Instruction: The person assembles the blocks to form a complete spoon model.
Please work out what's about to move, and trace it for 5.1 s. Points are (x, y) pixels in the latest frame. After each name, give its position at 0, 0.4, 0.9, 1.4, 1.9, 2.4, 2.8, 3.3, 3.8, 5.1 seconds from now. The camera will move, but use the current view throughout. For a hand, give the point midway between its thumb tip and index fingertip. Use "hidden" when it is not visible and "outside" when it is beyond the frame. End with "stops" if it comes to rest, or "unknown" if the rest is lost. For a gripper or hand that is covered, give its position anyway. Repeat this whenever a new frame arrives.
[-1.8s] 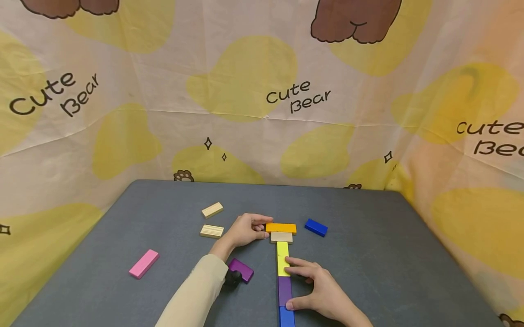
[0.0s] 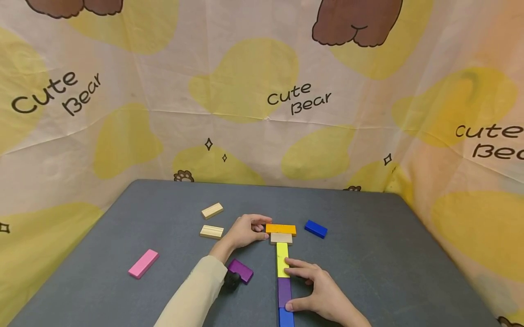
magenta-purple block: (242, 271) (242, 271) (242, 271) (242, 271) (240, 270) (240, 269) (239, 269) (239, 269) (240, 263) (262, 215)
left hand: (267, 228) (266, 227) (242, 232) (238, 265) (244, 275) (241, 273) (240, 274) (239, 275) (239, 268) (259, 216)

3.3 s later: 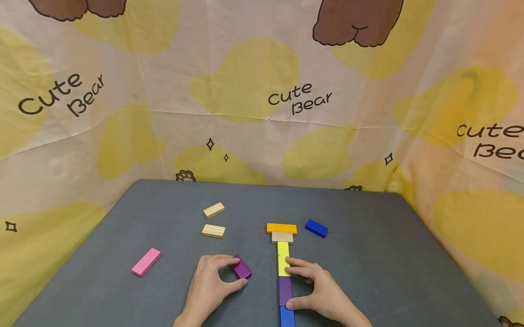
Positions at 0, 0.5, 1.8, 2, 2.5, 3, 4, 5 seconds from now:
magenta-purple block: (241, 267) (241, 261) (263, 215) stops
left hand: (240, 273) (240, 267) (260, 216) (262, 216) (265, 216) (269, 227) (284, 280) unknown
right hand: (280, 286) (280, 286) (281, 285) (281, 284) (281, 285) (281, 285) (282, 284) (288, 276)

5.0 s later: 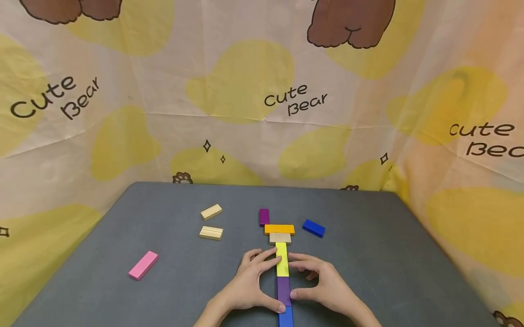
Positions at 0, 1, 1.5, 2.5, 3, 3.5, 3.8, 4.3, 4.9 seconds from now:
dark blue block: (314, 228) (314, 228) (314, 228) (304, 219) (294, 216) stops
right hand: (286, 276) (313, 231) (312, 232) (300, 220) (291, 217) stops

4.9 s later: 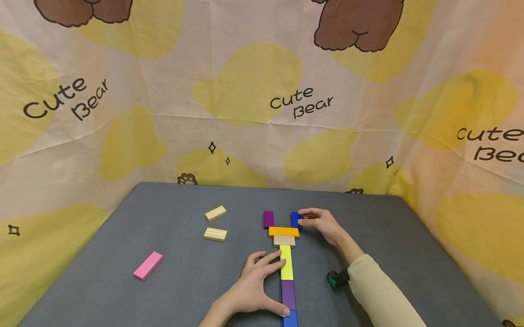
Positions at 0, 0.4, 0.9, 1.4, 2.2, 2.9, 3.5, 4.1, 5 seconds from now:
pink block: (148, 265) (148, 265) (148, 265) (148, 265) (148, 265) (148, 266) (148, 265) (148, 265) (194, 243)
right hand: (295, 218) (296, 238) (286, 291) (283, 296) stops

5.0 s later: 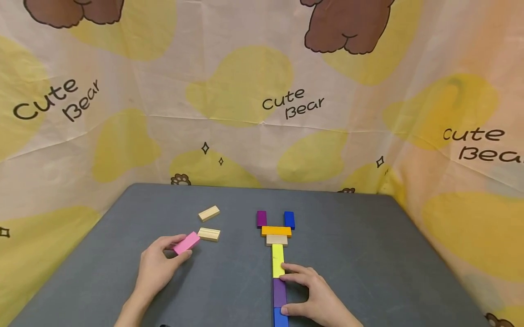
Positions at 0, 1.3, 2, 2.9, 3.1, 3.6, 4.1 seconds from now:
pink block: (187, 243) (274, 219) stops
left hand: (185, 245) (271, 217) (272, 217) (271, 219) (271, 219) (268, 218) (214, 223)

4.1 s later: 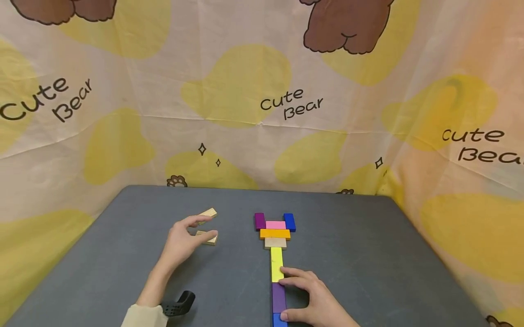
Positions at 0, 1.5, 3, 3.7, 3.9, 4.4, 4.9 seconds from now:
striped natural wood block: (207, 238) (206, 237) (212, 226) (261, 212) (268, 216) (274, 214) (276, 216)
left hand: (212, 227) (197, 239) (206, 230) (254, 214) (260, 216) (266, 213) (269, 214)

